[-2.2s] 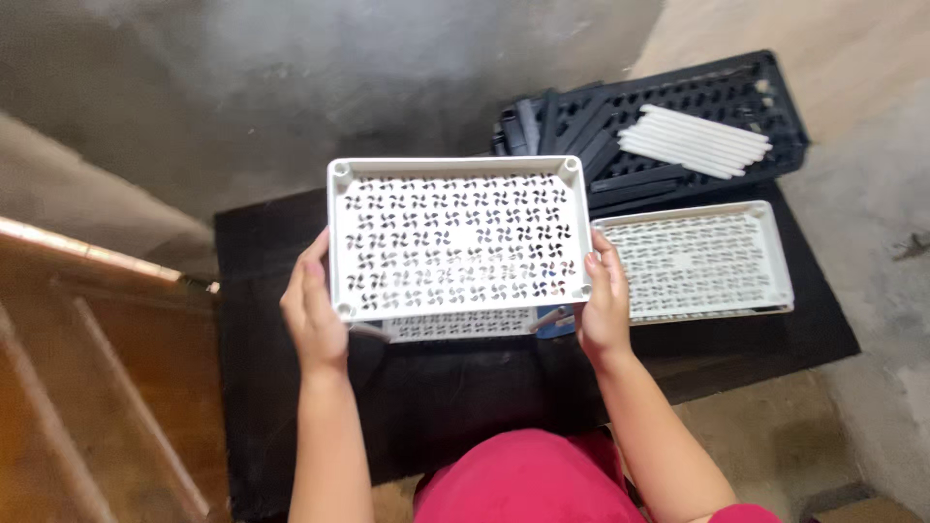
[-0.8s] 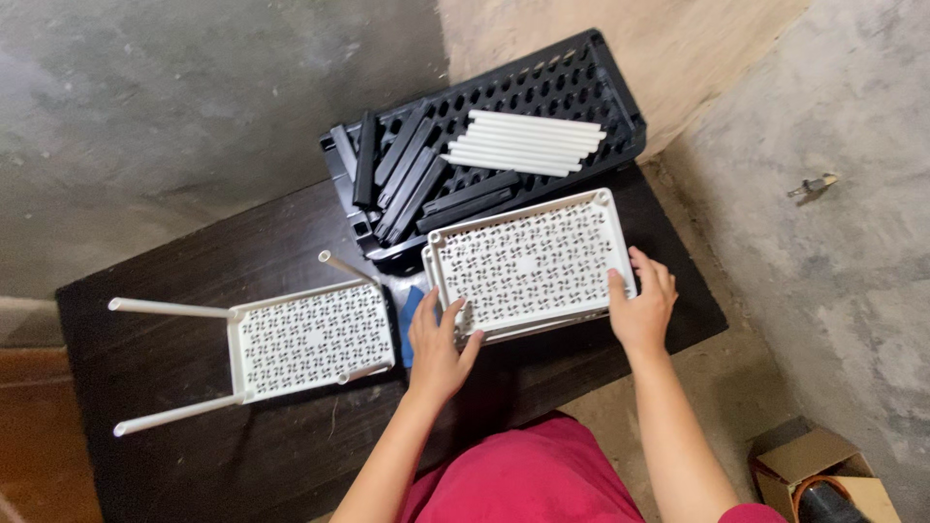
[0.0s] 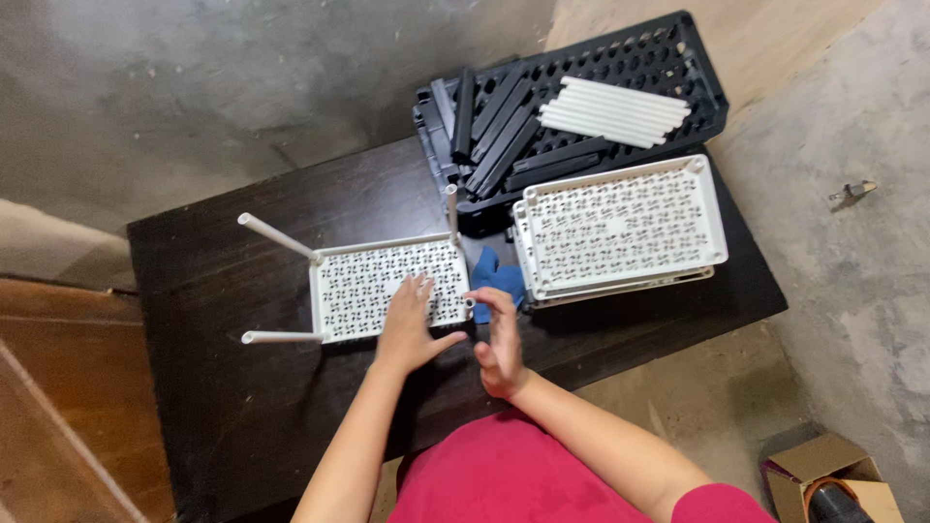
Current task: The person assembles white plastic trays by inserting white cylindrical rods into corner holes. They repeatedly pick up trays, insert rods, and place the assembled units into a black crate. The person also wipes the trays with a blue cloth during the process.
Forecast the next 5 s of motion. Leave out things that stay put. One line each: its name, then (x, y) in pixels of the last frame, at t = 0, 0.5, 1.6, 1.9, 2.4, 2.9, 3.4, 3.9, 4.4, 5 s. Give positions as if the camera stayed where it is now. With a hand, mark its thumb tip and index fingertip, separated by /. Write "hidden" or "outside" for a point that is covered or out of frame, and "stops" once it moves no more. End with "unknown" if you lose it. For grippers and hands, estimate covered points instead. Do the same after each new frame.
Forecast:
white perforated tray with upright rods: (391, 288) (392, 289) (388, 289) (376, 295) (375, 279) (377, 277) (380, 273) (386, 267) stops
white cylindrical rod: (471, 305) (465, 317) (490, 259) (498, 269) (459, 302) (456, 294) (453, 300) (454, 305) (461, 308) (454, 311)
white cylindrical rod: (452, 214) (452, 214) (452, 214) (452, 214) (450, 287) (452, 287) (448, 296) (449, 301) (454, 302) (447, 306)
left hand: (456, 333)/(428, 280) (465, 322)/(459, 281) (468, 334)/(454, 289) (451, 342)/(440, 305) (435, 334)/(428, 300) (448, 323)/(429, 279) (439, 321)/(432, 279) stops
right hand: (482, 341)/(485, 297) (436, 318)/(468, 325) (490, 249)/(480, 255) (478, 244)/(473, 220) (450, 287)/(442, 279) (434, 271)/(445, 294) (423, 283)/(444, 304) (424, 297)/(438, 307) (429, 295)/(446, 312) (422, 289)/(440, 303)

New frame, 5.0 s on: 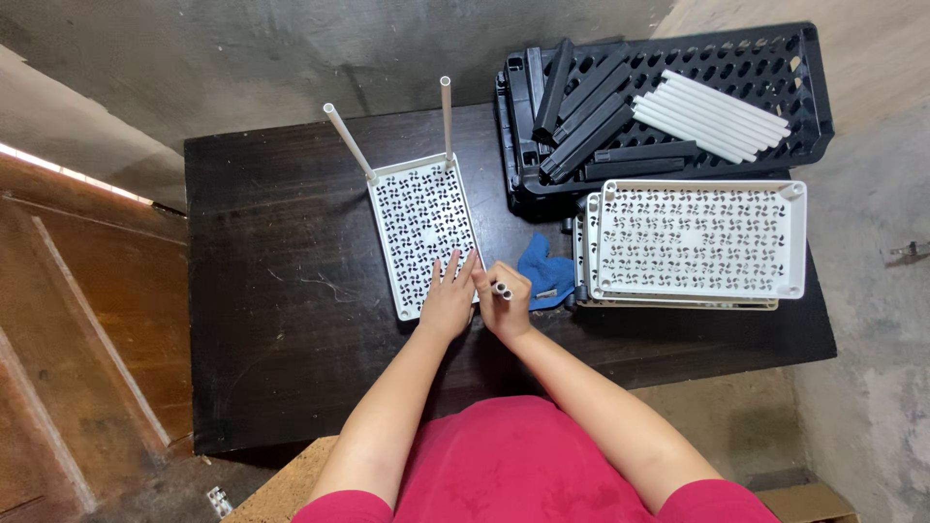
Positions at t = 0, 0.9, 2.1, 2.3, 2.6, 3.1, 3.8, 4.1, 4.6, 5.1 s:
white cylindrical rod: (503, 296) (493, 299) (572, 258) (577, 247) (573, 244) (633, 230) (736, 112) (722, 109) (731, 89) (727, 93)
white cylindrical rod: (491, 289) (482, 291) (588, 253) (591, 243) (588, 242) (638, 224) (751, 96) (738, 93) (745, 73) (725, 83)
left hand: (472, 302)/(478, 259) (464, 302)/(477, 277) (505, 293)/(503, 270) (502, 287)/(510, 277) (505, 284)/(511, 277) (553, 248)/(552, 234) (670, 107)/(659, 93) (687, 99)/(681, 76) (682, 82)/(694, 52) (706, 140)/(698, 114)
right hand: (474, 269)/(488, 286) (464, 293)/(481, 298) (611, 208)/(599, 235) (617, 199)/(596, 212) (616, 216)/(601, 217) (683, 210)/(670, 208) (818, 104)/(817, 95) (779, 112)/(777, 106) (788, 95)/(786, 89) (799, 147)/(801, 129)

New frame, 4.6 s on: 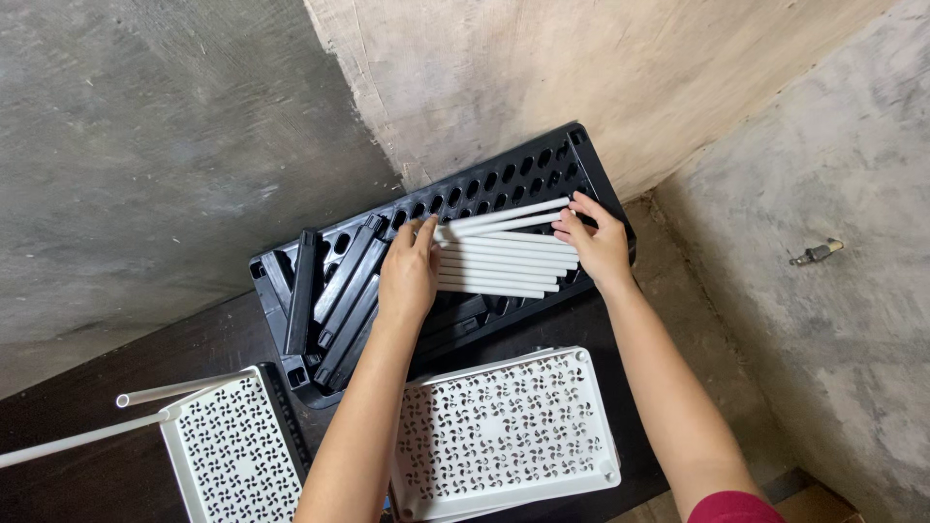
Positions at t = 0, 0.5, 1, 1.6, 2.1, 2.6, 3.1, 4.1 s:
white perforated tray with upright rods: (237, 459) (237, 459) (237, 459) (254, 472) (208, 496) (212, 509) (227, 498) (225, 487)
white cylindrical rod: (185, 386) (185, 386) (185, 386) (185, 386) (185, 386) outside outside outside
left hand: (435, 250)/(434, 219) (443, 346)/(431, 314) (330, 478)/(321, 463) outside/(297, 491) outside/(252, 514) outside/(283, 486) (318, 517)/(310, 473) (321, 519)/(310, 470)
right hand: (567, 213)/(572, 197) (555, 314)/(558, 284) (406, 499)/(412, 458) outside outside/(293, 499) outside outside outside

